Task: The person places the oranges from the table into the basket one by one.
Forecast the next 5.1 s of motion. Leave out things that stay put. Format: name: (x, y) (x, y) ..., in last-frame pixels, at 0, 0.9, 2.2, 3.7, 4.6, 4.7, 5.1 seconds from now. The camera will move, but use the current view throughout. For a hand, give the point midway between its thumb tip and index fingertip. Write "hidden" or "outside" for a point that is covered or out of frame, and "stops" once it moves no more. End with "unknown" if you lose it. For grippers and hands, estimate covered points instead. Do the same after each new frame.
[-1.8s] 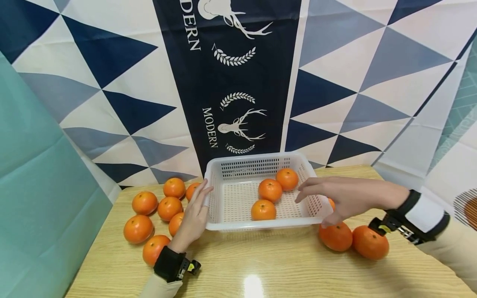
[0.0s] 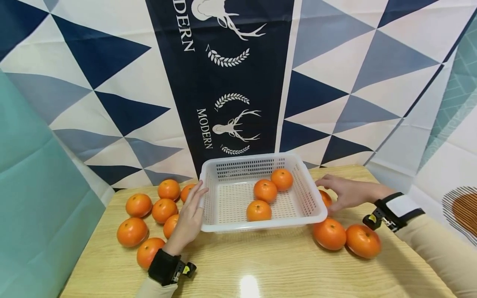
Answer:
orange: (323, 199) (324, 199) (331, 184) (289, 184) (286, 194) (287, 194) (288, 197)
right hand: (324, 200) (322, 202) (334, 184) (295, 184) (292, 195) (292, 196) (294, 199)

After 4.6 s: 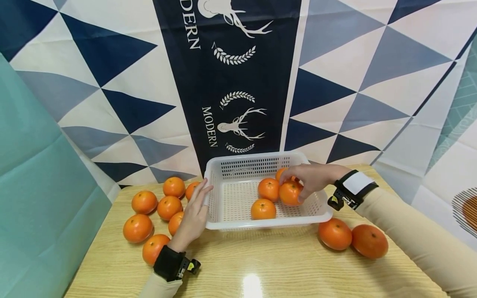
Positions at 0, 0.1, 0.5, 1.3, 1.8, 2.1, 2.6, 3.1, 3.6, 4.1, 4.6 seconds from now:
right hand: (297, 195) (297, 196) (299, 199) (300, 200) (296, 192) (300, 189) (320, 181) (339, 182) (343, 194) (355, 212) (364, 233)

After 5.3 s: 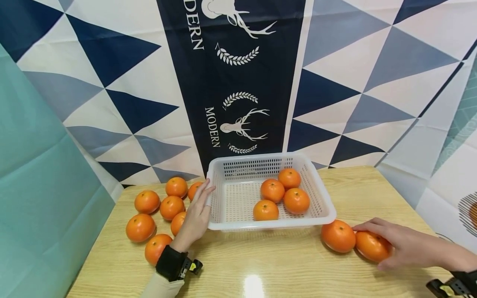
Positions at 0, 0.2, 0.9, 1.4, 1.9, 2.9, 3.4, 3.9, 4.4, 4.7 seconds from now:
orange: (374, 245) (375, 245) (377, 237) (375, 223) (367, 204) (300, 177) (276, 173) (262, 173) (253, 172) (250, 174)
right hand: (372, 249) (372, 249) (376, 242) (375, 225) (366, 208) (302, 181) (278, 178) (264, 176) (256, 174) (253, 178)

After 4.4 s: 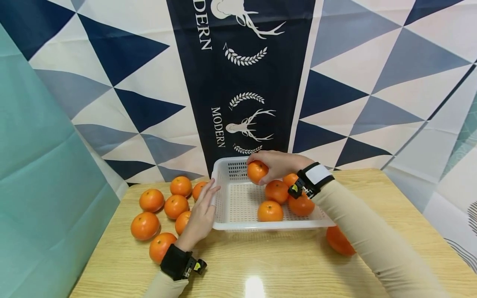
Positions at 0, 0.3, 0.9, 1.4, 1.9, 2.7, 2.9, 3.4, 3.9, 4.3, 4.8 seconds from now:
orange: (259, 172) (256, 175) (256, 177) (256, 183) (258, 184) stops
right hand: (261, 175) (258, 178) (258, 181) (260, 187) (261, 186) (262, 179) (265, 179) (280, 181) (298, 185) (309, 189) (324, 200)

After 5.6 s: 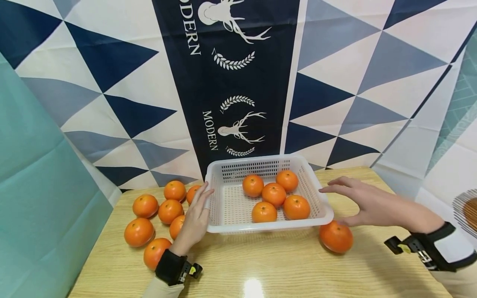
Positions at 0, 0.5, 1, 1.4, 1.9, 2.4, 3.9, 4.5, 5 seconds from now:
orange: (336, 237) (336, 237) (336, 237) (336, 237) (335, 236) (336, 236) (360, 199) (327, 191) (295, 184)
right hand: (335, 207) (344, 212) (342, 220) (334, 225) (333, 232) (332, 231) (355, 202) (324, 194) (294, 188)

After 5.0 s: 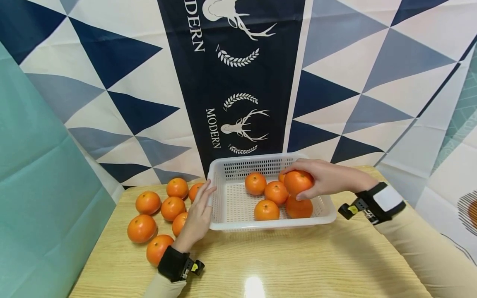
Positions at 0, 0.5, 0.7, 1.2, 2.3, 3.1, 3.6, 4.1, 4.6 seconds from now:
orange: (299, 183) (267, 182) (260, 184) (246, 181) (240, 204) (242, 209) stops
right hand: (297, 187) (266, 188) (259, 190) (247, 186) (243, 210) (248, 217) (247, 217) (246, 207) (252, 194)

